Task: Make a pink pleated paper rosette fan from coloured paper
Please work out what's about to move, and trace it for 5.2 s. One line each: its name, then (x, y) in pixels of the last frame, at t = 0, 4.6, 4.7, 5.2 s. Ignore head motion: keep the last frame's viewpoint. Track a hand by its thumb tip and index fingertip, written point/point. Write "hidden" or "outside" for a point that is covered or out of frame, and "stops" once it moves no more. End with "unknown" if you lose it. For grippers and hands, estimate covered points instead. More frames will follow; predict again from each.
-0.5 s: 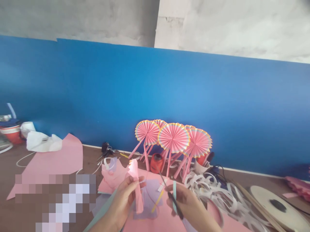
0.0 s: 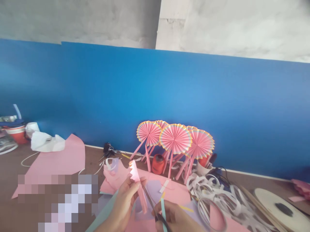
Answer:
black-handled scissors: (155, 210) (161, 198) (165, 196) (172, 198)
light blue paper strip: (164, 213) (166, 206) (169, 200) (173, 199)
left hand: (140, 181)/(140, 178) (144, 186)/(143, 187) (142, 183)/(142, 183) (144, 183)/(145, 186)
right hand: (160, 231)/(156, 221) (157, 200)/(160, 193) (164, 201)/(166, 195) (180, 205)/(174, 196)

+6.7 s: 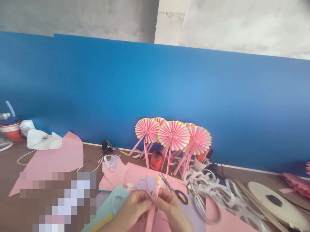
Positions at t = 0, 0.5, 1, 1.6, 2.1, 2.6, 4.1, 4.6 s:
pink pleated paper fan: (154, 200) (152, 202) (151, 201) (144, 185) (148, 193) (145, 188) (146, 193) (150, 200)
left hand: (157, 197)/(150, 207) (153, 198)/(154, 210) (150, 194)/(154, 211) (145, 180)/(148, 188) (150, 189)/(148, 194) (146, 184)/(144, 191) (147, 188)/(143, 193) (150, 192)/(150, 199)
right hand: (153, 196)/(153, 201) (155, 196)/(157, 204) (154, 196)/(155, 204) (155, 207)/(153, 201) (163, 183)/(162, 187) (162, 188)/(166, 183) (165, 191)/(159, 191) (157, 204)/(151, 210)

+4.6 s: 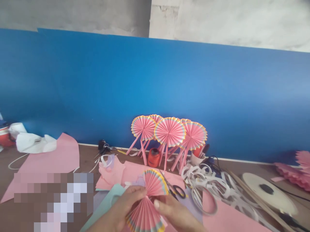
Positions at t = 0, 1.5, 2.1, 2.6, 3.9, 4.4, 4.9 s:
pink pleated paper fan: (148, 197) (140, 181) (143, 186) (144, 187) (142, 183) (143, 198) (142, 196)
left hand: (148, 189)/(148, 196) (143, 177)/(145, 181) (145, 182)/(145, 187) (145, 184)/(144, 188) (143, 178)/(146, 180) (144, 187)/(143, 189) (143, 185)/(141, 188)
right hand: (154, 200)/(149, 207) (159, 188)/(158, 185) (163, 187)/(157, 183) (162, 186)/(158, 188) (162, 188)/(157, 191) (166, 191)/(161, 195) (165, 190)/(160, 194)

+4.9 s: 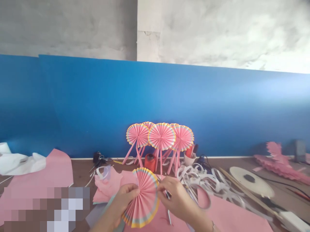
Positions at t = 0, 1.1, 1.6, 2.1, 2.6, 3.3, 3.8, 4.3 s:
pink pleated paper fan: (141, 193) (132, 177) (141, 188) (142, 188) (137, 188) (138, 185) stops
roll of double-sided tape: (199, 197) (199, 197) (199, 197) (199, 197) (183, 190) (156, 179) (159, 180) (161, 180)
left hand: (141, 190)/(140, 194) (130, 176)/(134, 176) (138, 186)/(139, 187) (140, 187)/(140, 186) (135, 189)/(133, 189) (146, 200)/(152, 188) (138, 183)/(137, 189) (138, 185)/(138, 192)
right hand: (162, 191)/(158, 196) (174, 195)/(173, 202) (161, 186)/(155, 179) (173, 186)/(168, 181) unknown

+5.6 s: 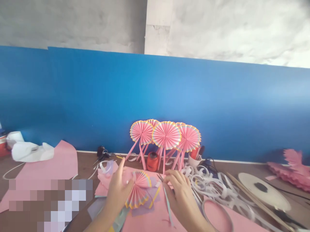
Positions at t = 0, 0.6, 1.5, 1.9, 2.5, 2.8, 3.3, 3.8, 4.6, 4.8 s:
pink pleated paper fan: (137, 188) (140, 185) (154, 201) (150, 201) (149, 206) (149, 208) (149, 210) (150, 212) (153, 210) (154, 211)
white piece of tape: hidden hidden (166, 169) (162, 182) (155, 206) (155, 209) (154, 212) (155, 214) (156, 211) (161, 215)
left hand: (133, 176)/(128, 163) (133, 186)/(135, 173) (157, 206)/(155, 217) (149, 207)/(151, 205) (145, 213)/(148, 208) (146, 217)/(150, 211) (146, 220)/(150, 213) (149, 220)/(151, 218) (154, 218)/(152, 219) (154, 212)/(150, 213)
right hand: (166, 183)/(162, 186) (156, 198)/(150, 178) (164, 186)/(167, 167) (172, 182)/(172, 185) (164, 208)/(158, 212) (165, 205)/(159, 209) (163, 206)/(162, 211) (165, 207)/(161, 215) (167, 206)/(160, 193) (173, 199)/(165, 190)

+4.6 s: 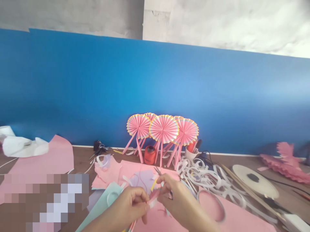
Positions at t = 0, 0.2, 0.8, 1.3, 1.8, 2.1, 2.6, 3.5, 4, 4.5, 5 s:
pink pleated paper fan: (149, 202) (150, 203) (149, 193) (150, 197) (147, 193) (148, 194) (146, 196) (145, 193) stops
white piece of tape: (153, 203) (157, 207) (157, 183) (154, 192) (153, 183) (153, 185) (152, 187) (148, 180) stops
left hand: (150, 210)/(149, 211) (150, 204)/(146, 205) (151, 192)/(148, 201) (153, 196)/(148, 205) (151, 189)/(146, 198) (151, 191)/(147, 198) (152, 192)/(150, 197) (148, 197)/(149, 206) stops
right hand: (164, 198)/(157, 186) (170, 191)/(162, 182) (146, 190)/(139, 192) (154, 177)/(155, 187) (172, 162)/(163, 162) (159, 178)/(160, 174) (160, 182)/(156, 185) (150, 193)/(146, 203) (150, 192)/(145, 202) (150, 194)/(143, 200) (149, 192)/(141, 198)

